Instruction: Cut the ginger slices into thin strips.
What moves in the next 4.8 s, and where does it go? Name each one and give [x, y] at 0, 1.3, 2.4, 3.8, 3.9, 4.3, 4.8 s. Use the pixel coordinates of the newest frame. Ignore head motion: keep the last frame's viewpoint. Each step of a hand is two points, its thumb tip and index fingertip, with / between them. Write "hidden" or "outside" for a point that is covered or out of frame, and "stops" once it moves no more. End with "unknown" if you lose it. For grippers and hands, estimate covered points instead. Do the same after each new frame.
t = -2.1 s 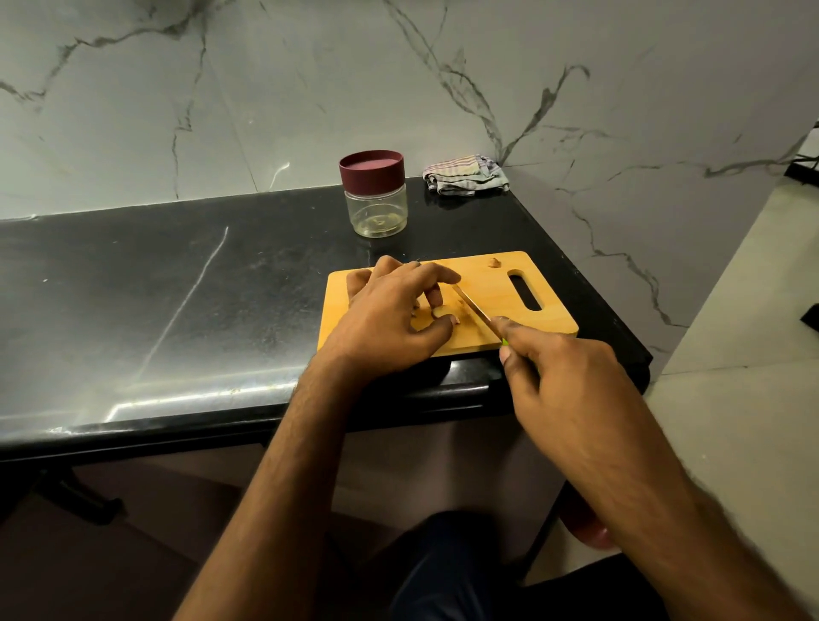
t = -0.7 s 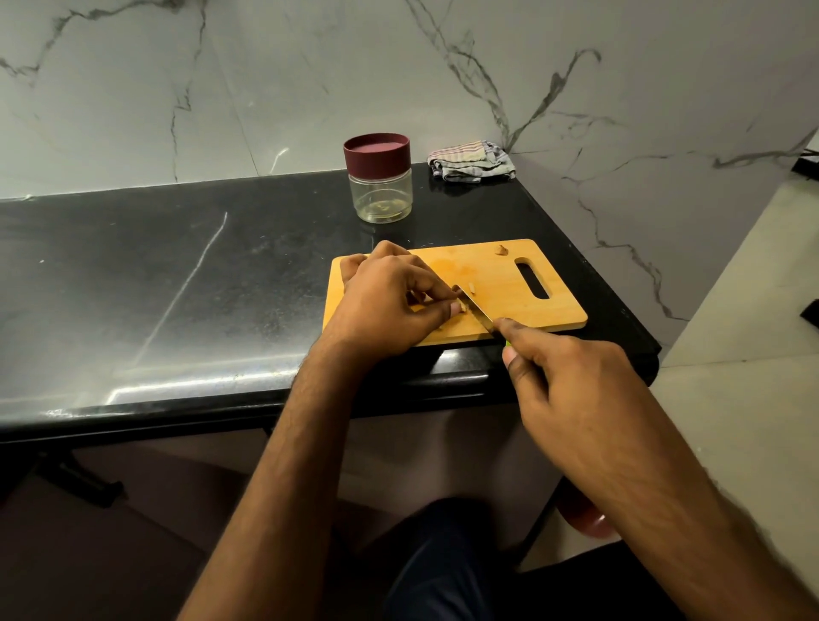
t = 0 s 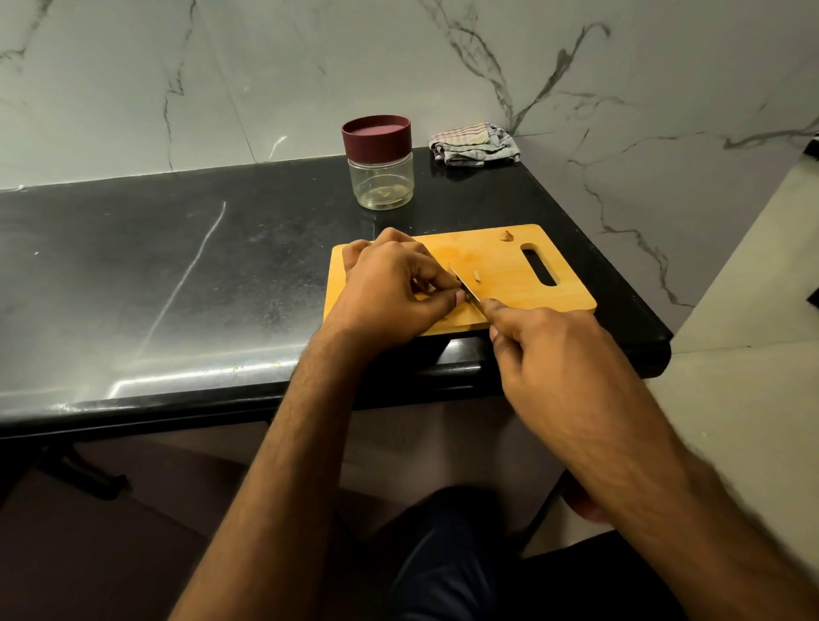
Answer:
small knife with green handle: [486, 315] [501, 325] [504, 323] [495, 321] [492, 321] [508, 328] [502, 322]
left hand: [463, 287]/[461, 283] [464, 289]/[462, 280] [469, 289]/[481, 278] [464, 291]/[460, 287] [463, 293]/[461, 287] [464, 292]/[456, 288] [468, 291]/[481, 274]
right hand: [490, 314]/[476, 272] [507, 336]/[492, 291] [506, 327]/[494, 279] [501, 338]/[485, 296] [495, 325]/[481, 289] [511, 343]/[494, 293] [507, 336]/[492, 293]

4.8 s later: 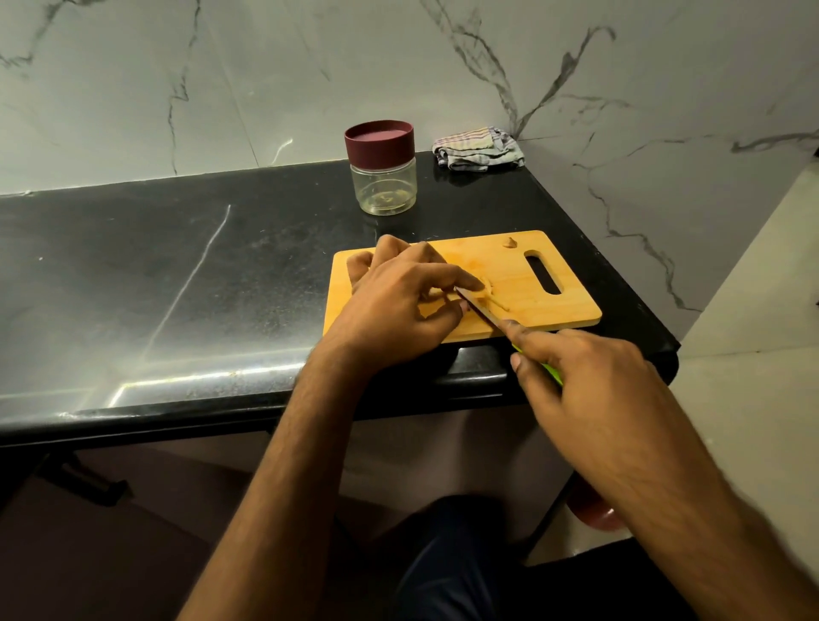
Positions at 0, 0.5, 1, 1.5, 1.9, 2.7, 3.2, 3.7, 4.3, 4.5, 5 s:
left hand: [470, 300]/[483, 283] [466, 301]/[461, 294] [468, 303]/[464, 295] [463, 303]/[464, 297] [462, 304]/[458, 301] [466, 297]/[447, 254] [466, 299]/[466, 294] [464, 299]/[465, 293] [463, 299]/[461, 294] [464, 297]/[479, 292] [464, 297]/[458, 277]
right hand: [510, 348]/[495, 303] [503, 351]/[487, 304] [505, 349]/[489, 303] [491, 326]/[478, 290] [512, 342]/[497, 294] [509, 336]/[495, 290] [499, 350]/[486, 299] [501, 348]/[488, 299] [512, 337]/[499, 286] [509, 334]/[499, 281] [502, 337]/[489, 291]

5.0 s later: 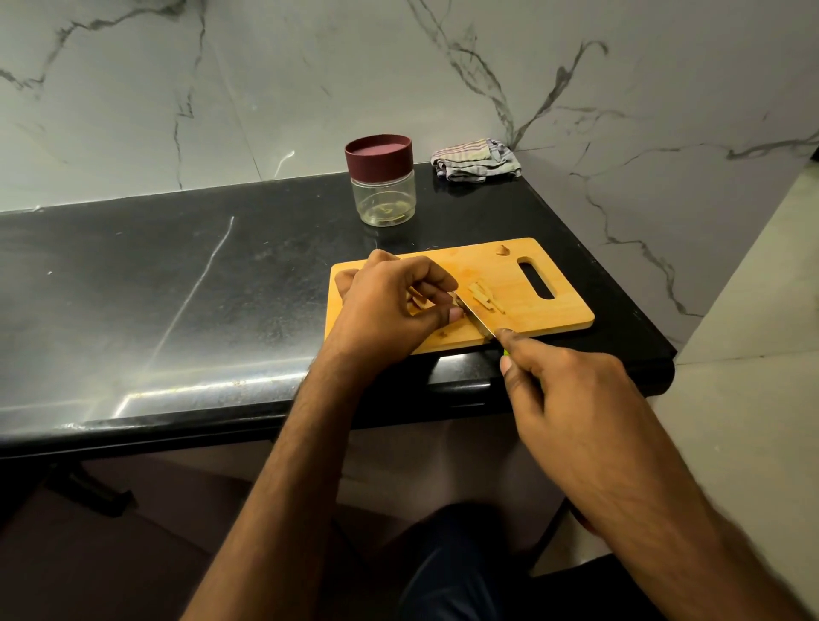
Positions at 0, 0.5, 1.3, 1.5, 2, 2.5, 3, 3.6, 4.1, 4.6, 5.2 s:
small knife with green handle: [495, 339] [493, 341] [484, 335] [498, 349] [510, 341] [507, 338] [497, 342] [496, 341] [493, 343] [484, 336] [515, 342]
left hand: [462, 306]/[456, 286] [461, 307]/[459, 304] [457, 305]/[455, 302] [456, 306]/[454, 304] [459, 303]/[484, 294] [455, 301]/[491, 298] [459, 305]/[466, 301] [460, 303]/[465, 297] [459, 303]/[463, 296] [457, 302]/[459, 301] [455, 294]/[464, 287]
right hand: [499, 345]/[486, 300] [495, 345]/[481, 304] [485, 331]/[474, 299] [503, 348]/[489, 308] [513, 347]/[504, 302] [512, 342]/[501, 294] [497, 346]/[487, 294] [495, 348]/[482, 302] [496, 351]/[483, 302] [488, 339]/[479, 292] [522, 347]/[510, 293]

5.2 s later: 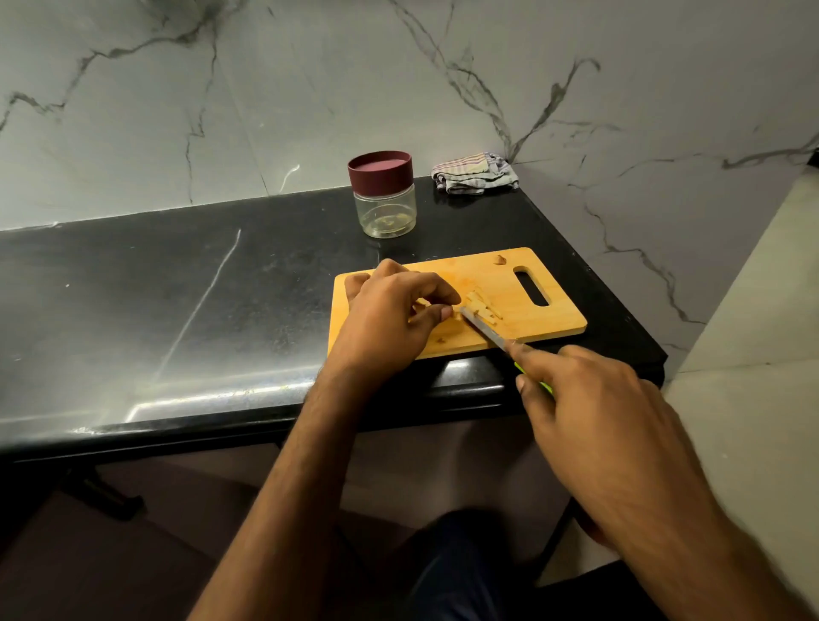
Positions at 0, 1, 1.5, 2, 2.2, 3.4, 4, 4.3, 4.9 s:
small knife with green handle: [508, 347] [498, 326] [488, 327] [492, 328] [504, 336] [497, 350] [494, 347] stops
ginger slice: hidden [415, 292] [418, 306] [431, 300] [446, 315] [457, 322] stops
left hand: [453, 303]/[461, 296] [419, 283]/[403, 267] [419, 285]/[408, 281] [429, 286]/[435, 284] [451, 302]/[456, 284] [459, 313]/[453, 305] stops
right hand: [514, 351]/[504, 300] [505, 337]/[495, 289] [495, 341]/[488, 296] [499, 347]/[489, 306] [508, 351]/[500, 309] [506, 371]/[490, 323] [504, 368]/[491, 323] [493, 374]/[478, 334] [498, 379]/[481, 326]

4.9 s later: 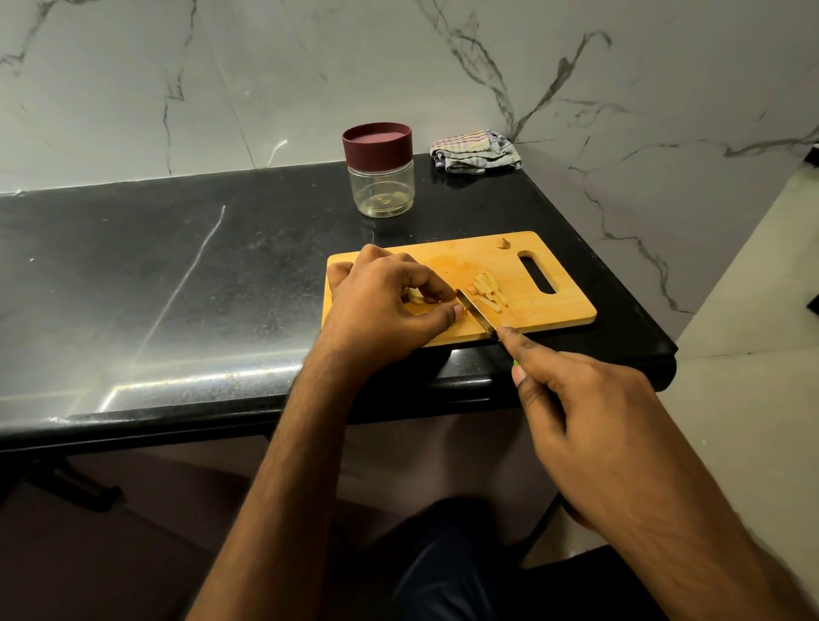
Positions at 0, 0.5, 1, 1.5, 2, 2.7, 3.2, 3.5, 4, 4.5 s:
small knife with green handle: [498, 337] [476, 319] [492, 331] [499, 321] [491, 338] [486, 337] [489, 335] [490, 333] [491, 337] [475, 328]
left hand: [464, 300]/[455, 293] [463, 304]/[457, 308] [466, 307]/[477, 291] [463, 304]/[450, 283] [458, 305]/[458, 307] [456, 304]/[452, 300] [459, 303]/[470, 285] [460, 308]/[443, 280] [455, 305]/[455, 302] [455, 306]/[450, 305]
right hand: [508, 371]/[490, 314] [485, 340]/[470, 295] [501, 343]/[485, 289] [506, 343]/[491, 293] [503, 358]/[485, 304] [498, 350]/[479, 298] [496, 351]/[481, 303] [499, 346]/[482, 301] [503, 355]/[484, 304] [492, 341]/[473, 294]

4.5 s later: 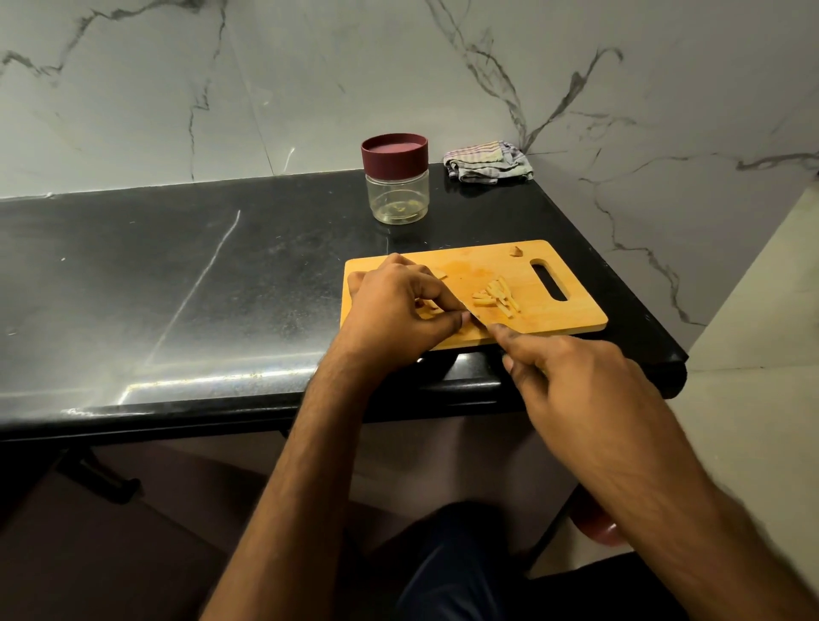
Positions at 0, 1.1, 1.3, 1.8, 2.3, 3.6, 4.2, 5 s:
small knife with green handle: [490, 332] [504, 340] [507, 340] [511, 341] [506, 339] [514, 335] [508, 340] [510, 354]
left hand: [469, 311]/[465, 309] [470, 313]/[469, 310] [470, 313]/[471, 308] [467, 311]/[470, 308] [466, 311]/[464, 311] [468, 308]/[469, 286] [465, 306]/[470, 303] [468, 308]/[467, 304]
right hand: [506, 344]/[488, 299] [514, 355]/[497, 308] [516, 355]/[499, 308] [529, 354]/[507, 302] [520, 356]/[502, 306] [523, 348]/[510, 300] [520, 348]/[507, 303] [522, 361]/[504, 314]

